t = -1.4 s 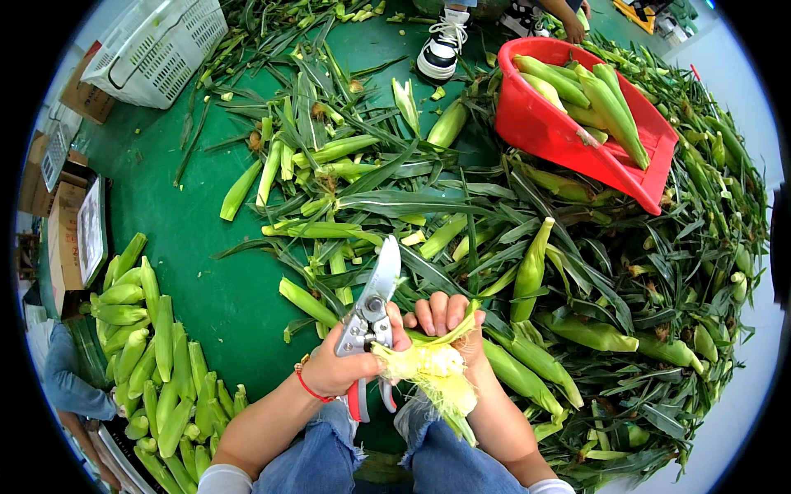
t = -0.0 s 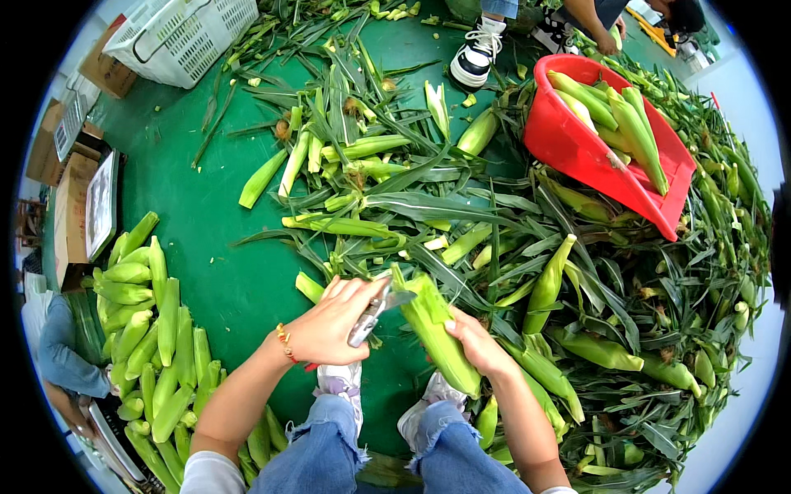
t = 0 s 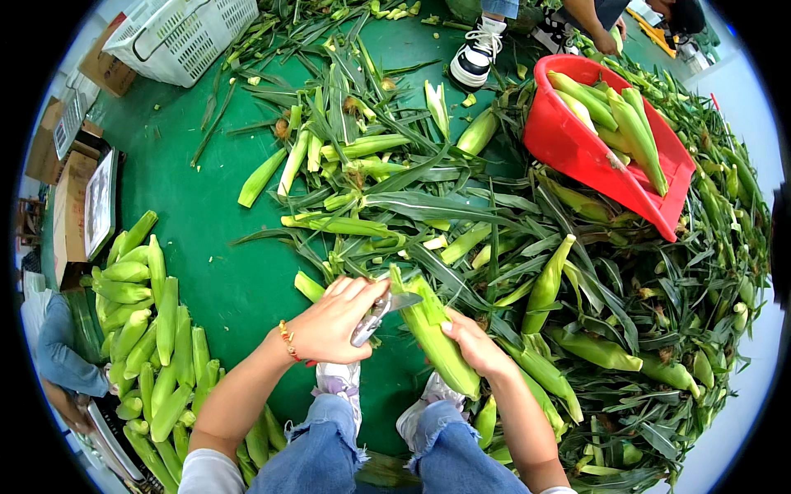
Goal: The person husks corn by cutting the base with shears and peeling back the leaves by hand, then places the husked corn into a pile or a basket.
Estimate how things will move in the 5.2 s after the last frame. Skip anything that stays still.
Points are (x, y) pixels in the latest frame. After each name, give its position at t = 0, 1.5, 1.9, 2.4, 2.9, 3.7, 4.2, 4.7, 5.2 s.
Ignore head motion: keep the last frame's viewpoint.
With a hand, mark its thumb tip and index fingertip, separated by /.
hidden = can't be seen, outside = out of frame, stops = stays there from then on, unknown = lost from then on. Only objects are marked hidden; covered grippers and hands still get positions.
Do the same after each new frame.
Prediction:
red-handled pruning shears: (374, 316) (363, 278) (378, 294) (365, 310) (408, 391) (249, 337) (173, 347) (434, 342) (364, 286)
trimmed green corn ear: (438, 336) (417, 323) (410, 327) (439, 325) (522, 308) (280, 318) hidden hidden hidden
leafy green corn ear: (546, 373) (546, 373) (546, 373) (546, 373) (546, 373) (546, 373) (554, 381) (555, 289) (508, 316)
left hand: (363, 341)/(384, 283) (382, 287)/(372, 253) (396, 316)/(383, 285) (388, 298)/(384, 287) (425, 387)/(437, 368) (282, 376)/(252, 340) (170, 358)/(168, 330) (457, 371)/(451, 329) (381, 308)/(363, 271)
right hand: (440, 324)/(426, 313) (413, 313)/(419, 294) (414, 315)/(416, 295) (481, 276)/(445, 279) (585, 301)/(559, 279) (439, 358)/(422, 319) (530, 365)/(546, 350) (583, 295)/(549, 279) (548, 315)/(532, 284)

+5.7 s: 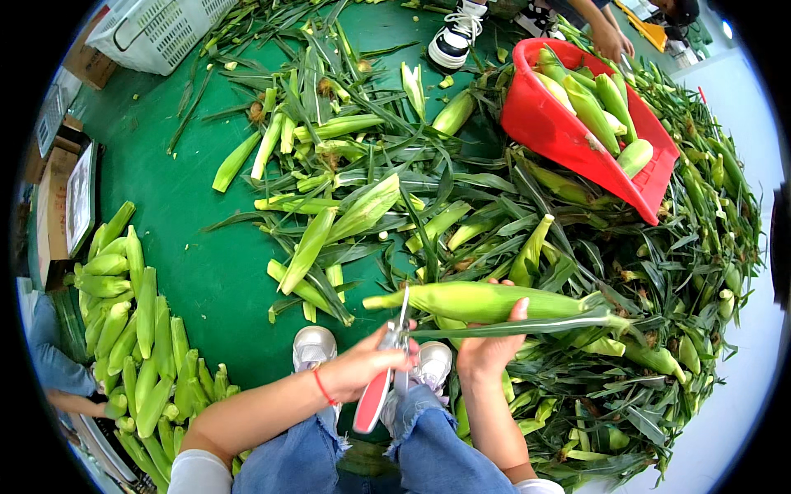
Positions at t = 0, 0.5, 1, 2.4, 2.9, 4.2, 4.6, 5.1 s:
red-handled pruning shears: (391, 358) (388, 349) (350, 306) (332, 279) (364, 275) (360, 293) (384, 293) (365, 254)
leafy green corn ear: (482, 301) (470, 293) (507, 313) (438, 287) (409, 305) (430, 294) (427, 302) (411, 292)
left hand: (407, 363)/(415, 328) (397, 367)/(401, 344) (372, 317)/(367, 286) (344, 289)/(343, 271) (382, 292)/(379, 262) (394, 323)/(378, 274) (420, 340)/(400, 289) (388, 276)/(386, 241)
right hand: (527, 299)/(509, 284) (529, 285)/(498, 274) (541, 292)/(499, 256) (436, 307)/(455, 276) (404, 328)/(432, 290) (457, 274)/(438, 268) (438, 269)/(433, 261) (456, 276)/(442, 272)

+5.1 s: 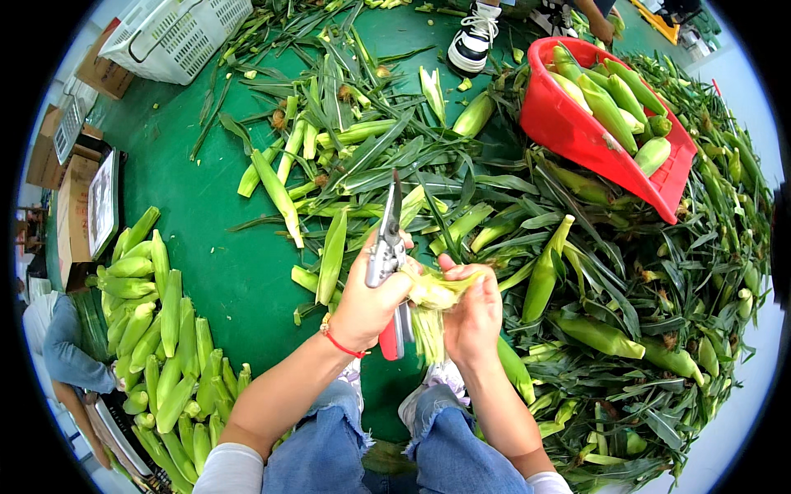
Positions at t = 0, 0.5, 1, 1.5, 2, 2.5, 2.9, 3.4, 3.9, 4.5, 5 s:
red-handled pruning shears: (388, 257) (370, 275) (374, 315) (282, 331) (124, 356) (398, 371) (424, 360) (386, 312) (418, 325) (432, 329) (339, 270)
leafy green corn ear: (433, 294) (433, 307) (415, 314) (315, 303) hidden hidden hidden hidden hidden hidden hidden
green corn ear with brown silk: (513, 368) (513, 368) (513, 368) (513, 368) (494, 315) (520, 291) (514, 302) (498, 306) (481, 302) (487, 300) (535, 297)
left hand: (410, 278)/(408, 244) (386, 286)/(396, 256) (398, 331)/(391, 306) (300, 360)/(277, 324) (137, 359)/(118, 348) (414, 381)/(423, 351) (437, 354)/(443, 333) (415, 326)/(403, 294) (432, 354)/(427, 320) (433, 360)/(434, 320) (362, 275)/(351, 246)
right hand: (476, 278)/(463, 274) (481, 279)/(460, 278) (458, 299)/(452, 267) (540, 258)/(511, 250) (496, 343)/(509, 314) (545, 290)/(542, 273) (515, 302)/(518, 284) (526, 302)/(525, 286) (527, 282)/(488, 257) (539, 289)/(506, 260) (585, 287)/(556, 266)

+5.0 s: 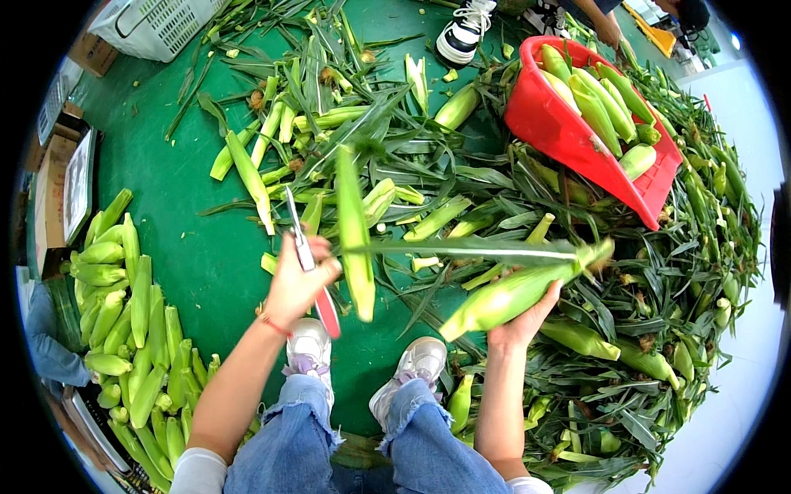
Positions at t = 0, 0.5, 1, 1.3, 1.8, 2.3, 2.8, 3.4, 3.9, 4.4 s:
red-handled pruning shears: (307, 259) (411, 322) (363, 305) (329, 269) (363, 251) (343, 263) (356, 270) (327, 263) (372, 285) (333, 268)
green corn ear with brown silk: (513, 296) (448, 280) (419, 294) (432, 295) (421, 302) (389, 302) (390, 284) (397, 286) (387, 309) (399, 306)
left hand: (330, 265)/(319, 234) (421, 351)/(419, 287) (363, 328)/(375, 271) (334, 291)/(328, 271) (347, 279)/(349, 238) (364, 282)/(362, 251) (385, 292)/(376, 253) (342, 294)/(349, 249) (375, 306)/(374, 270) (348, 291)/(356, 252)
right hand: (561, 286)/(531, 263) (456, 282)/(454, 274) (422, 324)/(452, 289) (436, 325)/(457, 290) (418, 315)/(441, 286) (387, 334)/(412, 288) (396, 290)/(405, 259) (452, 254)/(402, 239) (391, 302)/(396, 291) (464, 282)/(421, 281)

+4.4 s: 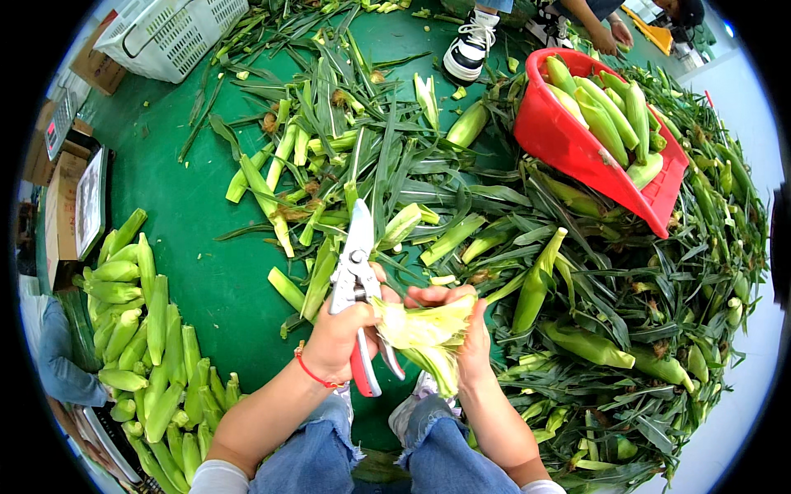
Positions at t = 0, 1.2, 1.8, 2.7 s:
red-handled pruning shears: (357, 290) (163, 428) (375, 329) (379, 362)
green corn ear with brown silk: (426, 327) (194, 326) stops
green corn ear with long stalk: (536, 283) (530, 277) (433, 305) (507, 298)
left hand: (373, 312)/(379, 275) (155, 396)/(154, 391) (394, 357)/(391, 322) (410, 359)/(405, 336)
right hand: (484, 300)/(442, 300) (538, 302)/(547, 297) (467, 312)/(487, 284) (533, 292)/(532, 273)

